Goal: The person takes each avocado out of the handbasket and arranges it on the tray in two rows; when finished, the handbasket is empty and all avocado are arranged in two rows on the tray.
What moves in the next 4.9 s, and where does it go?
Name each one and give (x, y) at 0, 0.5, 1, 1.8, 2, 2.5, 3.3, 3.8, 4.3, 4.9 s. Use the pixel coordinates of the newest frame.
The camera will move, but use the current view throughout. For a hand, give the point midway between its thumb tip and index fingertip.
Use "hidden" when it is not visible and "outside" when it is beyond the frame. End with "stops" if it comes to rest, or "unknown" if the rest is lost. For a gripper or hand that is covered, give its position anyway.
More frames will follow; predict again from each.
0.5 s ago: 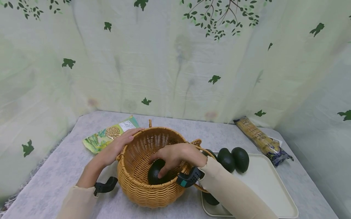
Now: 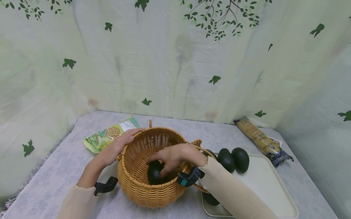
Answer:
dark green avocado: (157, 173) (157, 173) (158, 172) (152, 174) (153, 181) (148, 174) (150, 176) (149, 170) (153, 160) (158, 155)
right hand: (147, 169) (147, 170) (148, 170) (147, 162) (147, 162) (144, 163) (144, 173) (143, 166) (148, 157) (154, 150)

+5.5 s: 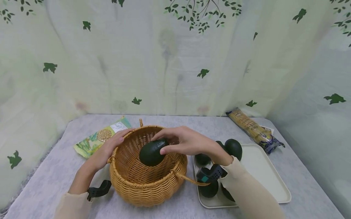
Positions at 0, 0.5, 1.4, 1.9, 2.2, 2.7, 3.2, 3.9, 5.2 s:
dark green avocado: (154, 152) (161, 147) (184, 146) (197, 149) (202, 151) (211, 152) (229, 156) (243, 164) hidden
right hand: (151, 147) (160, 141) (185, 140) (198, 142) (204, 144) (214, 144) (229, 149) (238, 152) unknown

